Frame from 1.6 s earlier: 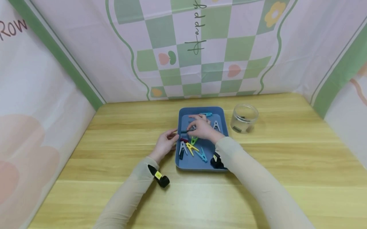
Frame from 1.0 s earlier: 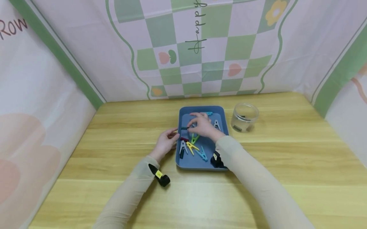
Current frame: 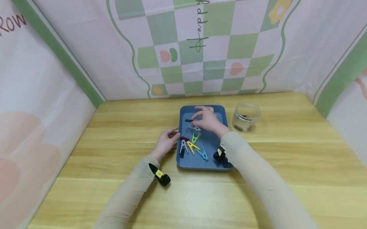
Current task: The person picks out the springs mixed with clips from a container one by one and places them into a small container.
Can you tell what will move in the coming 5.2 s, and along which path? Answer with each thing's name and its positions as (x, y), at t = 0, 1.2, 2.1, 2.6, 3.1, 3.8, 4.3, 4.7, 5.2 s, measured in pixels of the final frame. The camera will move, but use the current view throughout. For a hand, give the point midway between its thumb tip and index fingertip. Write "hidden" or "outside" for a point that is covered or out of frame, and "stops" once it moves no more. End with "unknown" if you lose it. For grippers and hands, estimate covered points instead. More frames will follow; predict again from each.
dark green spring: (189, 120) (201, 113) (210, 114) (214, 110) (226, 106) (246, 103) (248, 106) (248, 107) (247, 109)
right hand: (199, 122) (214, 114) (223, 115) (230, 112) (243, 108) (261, 105) (264, 108) (264, 109) (262, 110)

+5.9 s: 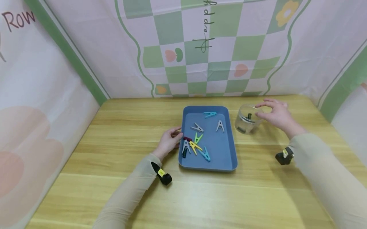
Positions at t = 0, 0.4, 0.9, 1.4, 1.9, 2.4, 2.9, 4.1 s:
right hand: (264, 110) (264, 109) (261, 107) (257, 106) (248, 107) (238, 108) (220, 112) (202, 126)

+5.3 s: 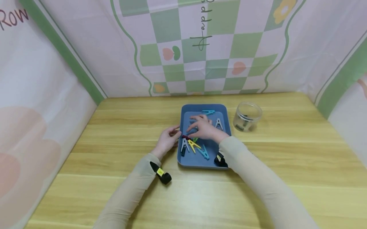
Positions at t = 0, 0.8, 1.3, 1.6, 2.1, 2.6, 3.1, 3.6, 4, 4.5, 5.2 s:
dark red spring: (186, 137) (185, 137) (186, 137) (186, 136) (187, 136) (187, 135) (187, 134) (187, 132) (187, 130) (187, 128) (189, 124)

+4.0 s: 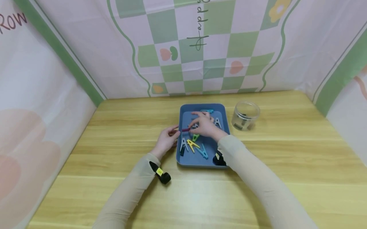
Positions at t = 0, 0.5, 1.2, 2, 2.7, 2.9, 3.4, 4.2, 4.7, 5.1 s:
dark red spring: (186, 130) (186, 128) (188, 124) (191, 120) (197, 117) (198, 115) (206, 111) (225, 105) (239, 101) (246, 101)

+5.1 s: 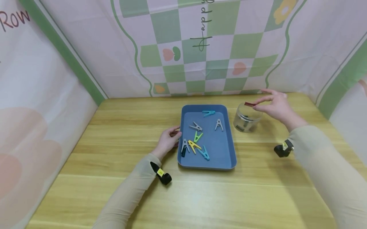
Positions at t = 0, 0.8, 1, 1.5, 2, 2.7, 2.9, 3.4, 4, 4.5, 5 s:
dark red spring: (250, 104) (249, 110) (249, 125) (249, 125) (249, 125) (249, 125) (249, 125) (249, 125) hidden hidden hidden
right hand: (262, 106) (262, 110) (260, 109) (259, 106) (257, 105) (248, 104) (243, 105) (233, 105) (216, 113) (203, 124) (195, 136)

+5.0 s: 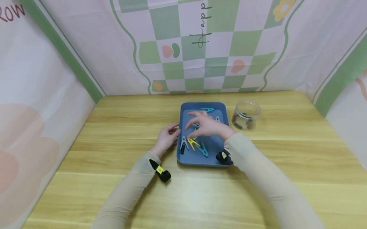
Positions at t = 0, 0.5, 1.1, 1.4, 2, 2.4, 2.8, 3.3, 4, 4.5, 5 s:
right hand: (195, 133) (195, 142) (192, 148) (191, 149) (192, 150) (191, 150) (191, 151) (192, 150) (193, 148) (194, 145) (194, 143)

